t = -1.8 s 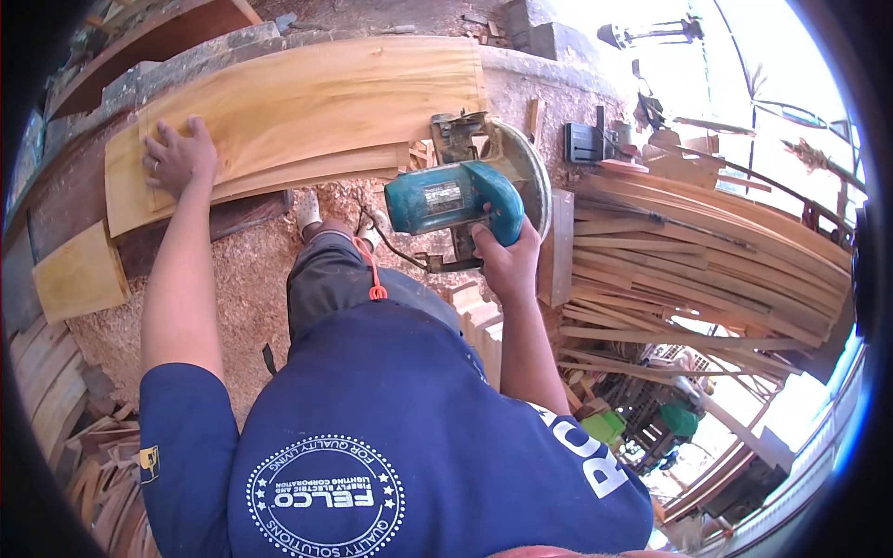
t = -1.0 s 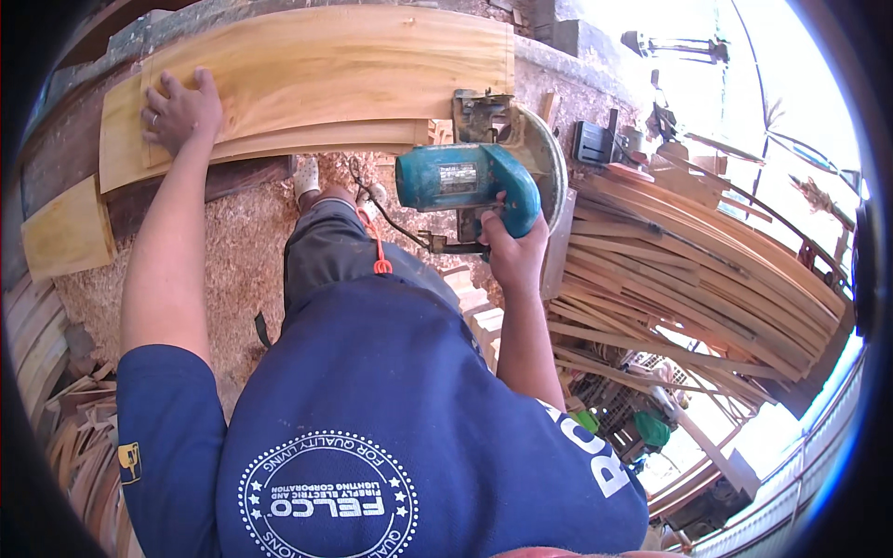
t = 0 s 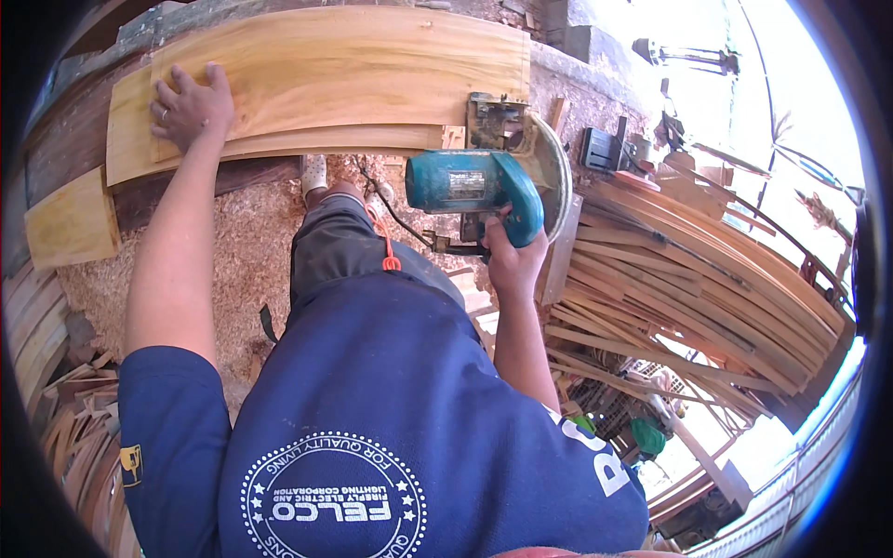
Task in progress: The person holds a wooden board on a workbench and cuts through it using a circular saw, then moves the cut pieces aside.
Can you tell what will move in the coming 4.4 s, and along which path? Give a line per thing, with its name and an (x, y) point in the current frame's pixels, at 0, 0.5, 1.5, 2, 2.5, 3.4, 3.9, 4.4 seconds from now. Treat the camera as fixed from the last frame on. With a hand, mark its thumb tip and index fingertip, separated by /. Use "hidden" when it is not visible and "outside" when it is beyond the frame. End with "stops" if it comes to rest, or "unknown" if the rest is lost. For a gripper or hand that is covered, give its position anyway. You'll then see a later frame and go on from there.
teal circular saw: (490, 180) (489, 175) (490, 156) (491, 135) (492, 119) (493, 105) (495, 88) (495, 75)
right hand: (493, 220)/(500, 215) (491, 216)/(499, 210) (492, 199)/(501, 192) (495, 179)/(504, 171) (495, 157)/(504, 142) (496, 146)/(504, 139) (498, 125)/(506, 119) (500, 111)/(510, 89)

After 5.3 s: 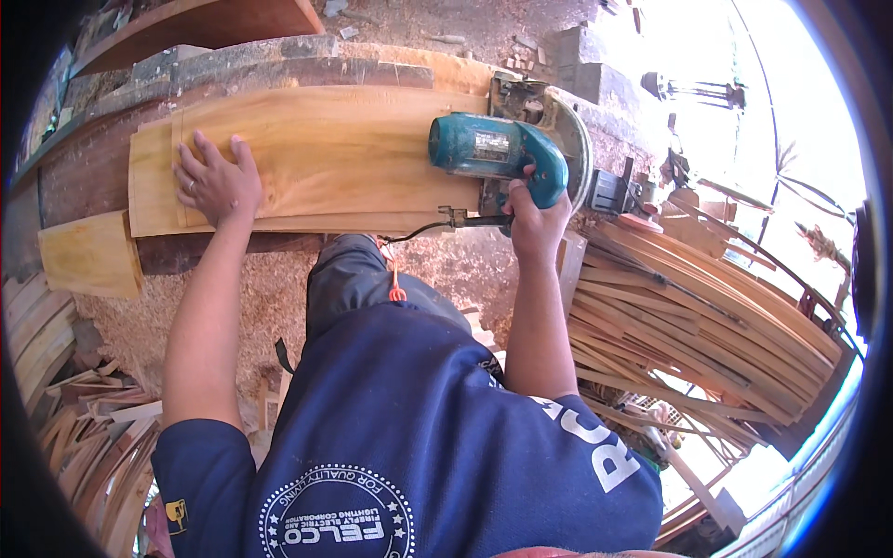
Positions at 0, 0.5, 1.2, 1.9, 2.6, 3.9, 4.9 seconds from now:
teal circular saw: (512, 148) (513, 123) (535, 285) (497, 364) (531, 321) (480, 366) (502, 285)
long light wooden board: hidden (342, 141) (365, 132) (335, 155) (315, 155) (352, 114) (360, 130)
right hand: (517, 182)/(526, 173) (512, 148)/(519, 134) (535, 309)/(545, 299) (493, 368)/(496, 362) (532, 325)/(536, 310) (479, 369)/(485, 360) (504, 311)/(511, 293)

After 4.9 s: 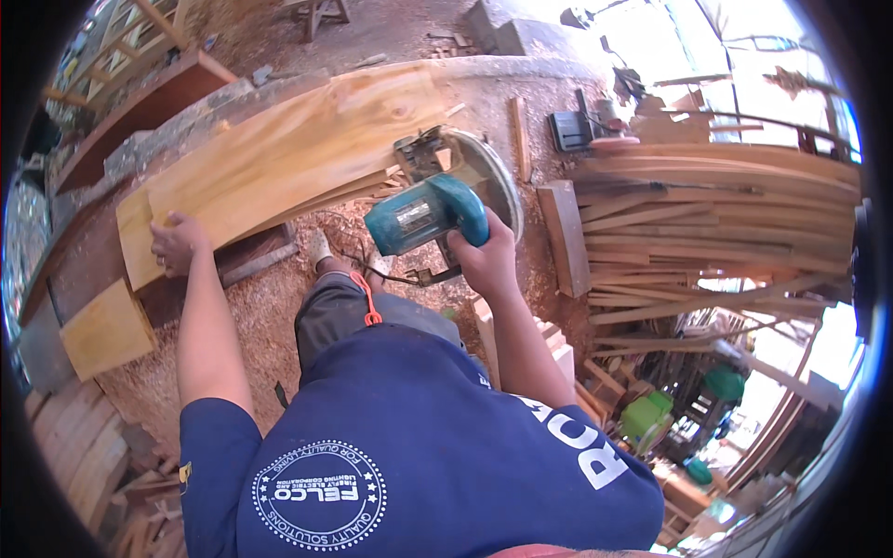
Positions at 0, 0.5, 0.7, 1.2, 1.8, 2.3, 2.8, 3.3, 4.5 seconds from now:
teal circular saw: (444, 209) (439, 206) (440, 206) (439, 204) (433, 195) (430, 189) (427, 182) (420, 164) (406, 134)
right hand: (456, 232)/(459, 215) (455, 233)/(459, 222) (456, 233)/(459, 222) (455, 233)/(459, 224) (449, 224)/(454, 217) (447, 218)/(451, 211) (443, 212)/(448, 205) (436, 193)/(441, 187) (422, 161)/(428, 152)

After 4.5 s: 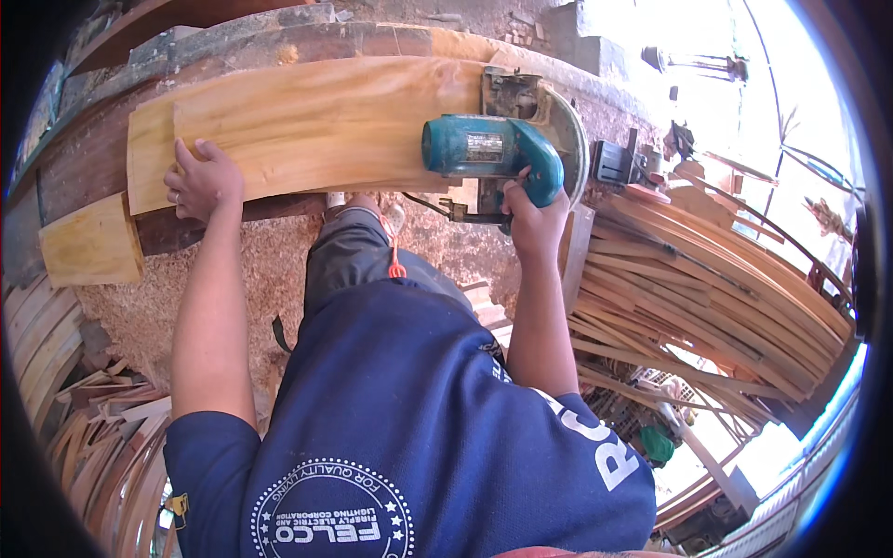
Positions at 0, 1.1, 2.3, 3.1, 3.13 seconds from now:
teal circular saw: (505, 148) (507, 121) (506, 95) (572, 251) (573, 253)
long light wooden board: hidden (348, 125) (342, 123) (367, 116) (367, 116)
right hand: (511, 183)/(519, 176) (514, 157)/(522, 143) (513, 127)/(520, 109) (583, 274)/(585, 255) (582, 274)/(583, 256)

